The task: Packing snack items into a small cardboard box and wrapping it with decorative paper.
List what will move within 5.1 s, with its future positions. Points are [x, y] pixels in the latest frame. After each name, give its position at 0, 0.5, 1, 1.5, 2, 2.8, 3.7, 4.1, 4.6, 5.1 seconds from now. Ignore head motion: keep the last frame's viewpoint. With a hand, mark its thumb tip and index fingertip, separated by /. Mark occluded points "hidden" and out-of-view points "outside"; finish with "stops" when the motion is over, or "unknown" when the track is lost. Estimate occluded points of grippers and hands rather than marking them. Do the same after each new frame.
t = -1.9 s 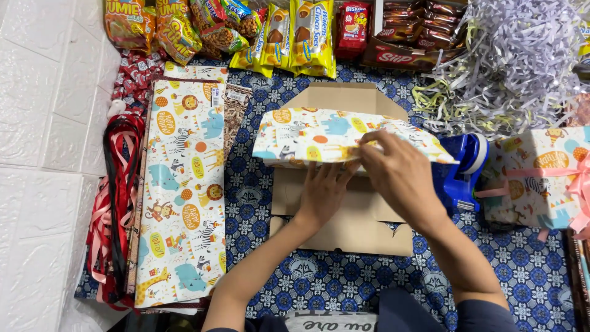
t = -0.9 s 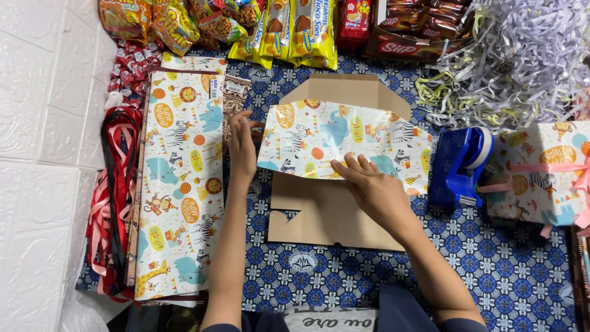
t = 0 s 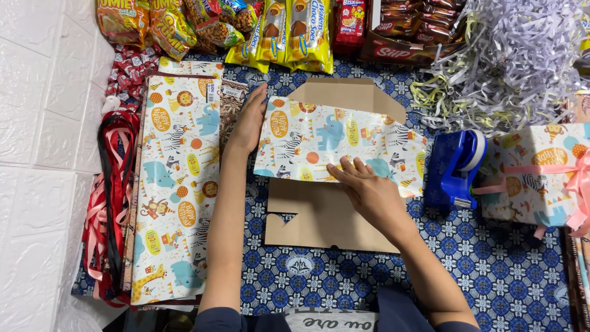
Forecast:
left hand: [262, 90]/[265, 86] [267, 99]/[268, 82] [337, 162]/[348, 145] [338, 171]/[352, 152] [339, 172]/[352, 153] [339, 172]/[352, 152] [339, 173]/[351, 154] [338, 173]/[351, 153] [325, 158]/[333, 147] [351, 203]/[342, 199]
right hand: [341, 185]/[329, 167] [342, 184]/[330, 167] [341, 188]/[330, 170] [433, 131]/[424, 132] [432, 124]/[402, 122] [423, 122]/[420, 111] [416, 129]/[417, 113] [433, 126]/[439, 110] [340, 200]/[329, 159] [354, 174]/[324, 158]

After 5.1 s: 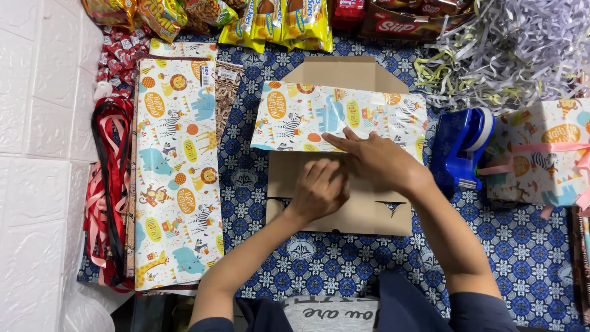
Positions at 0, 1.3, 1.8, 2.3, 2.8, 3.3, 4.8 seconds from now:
left hand: [351, 184]/[342, 181] [345, 168]/[346, 161] [320, 173]/[330, 162] [272, 152]/[258, 137] [282, 141]/[248, 115] [277, 139]/[254, 106] [323, 147]/[340, 122]
right hand: [354, 154]/[323, 138] [357, 152]/[326, 136] [346, 159]/[323, 138] [349, 163]/[325, 138] [334, 165]/[327, 142] [343, 158]/[338, 134] [375, 146]/[360, 126]

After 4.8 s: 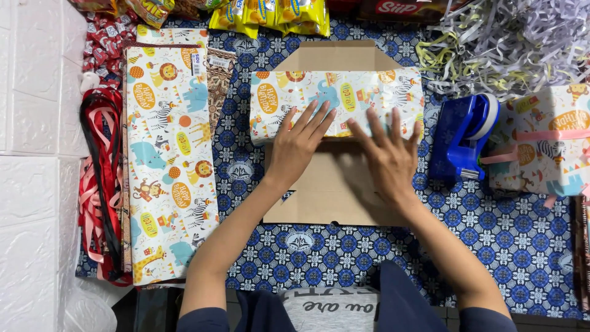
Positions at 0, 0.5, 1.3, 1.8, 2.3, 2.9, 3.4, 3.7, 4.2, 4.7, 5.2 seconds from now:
left hand: [319, 138]/[336, 112] [320, 136]/[335, 113] [326, 153]/[334, 113] [326, 157]/[331, 115] [343, 172]/[353, 149] [340, 161]/[344, 151] [332, 164]/[338, 144] [326, 164]/[337, 142] [324, 167]/[332, 148] [327, 163]/[333, 146] [320, 172]/[317, 164]
right hand: [373, 136]/[357, 116] [394, 161]/[389, 118] [354, 138]/[335, 117] [350, 142]/[329, 121] [350, 125]/[333, 122] [348, 147]/[326, 126] [354, 140]/[330, 123] [356, 144]/[332, 121] [347, 151]/[327, 125] [349, 145]/[326, 124] [346, 149]/[325, 123]

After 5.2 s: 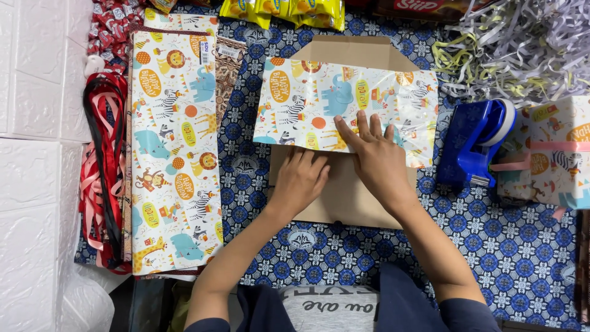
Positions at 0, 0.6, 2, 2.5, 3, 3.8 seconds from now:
left hand: [327, 169]/[324, 160] [314, 143]/[339, 121] [317, 139]/[341, 133] [324, 150]/[340, 131] [338, 159]/[350, 141] [337, 161]/[350, 146]
right hand: [356, 147]/[336, 119] [357, 155]/[338, 122] [355, 151]/[342, 134] [358, 150]/[336, 115] [361, 135]/[341, 121] [363, 140]/[338, 114]

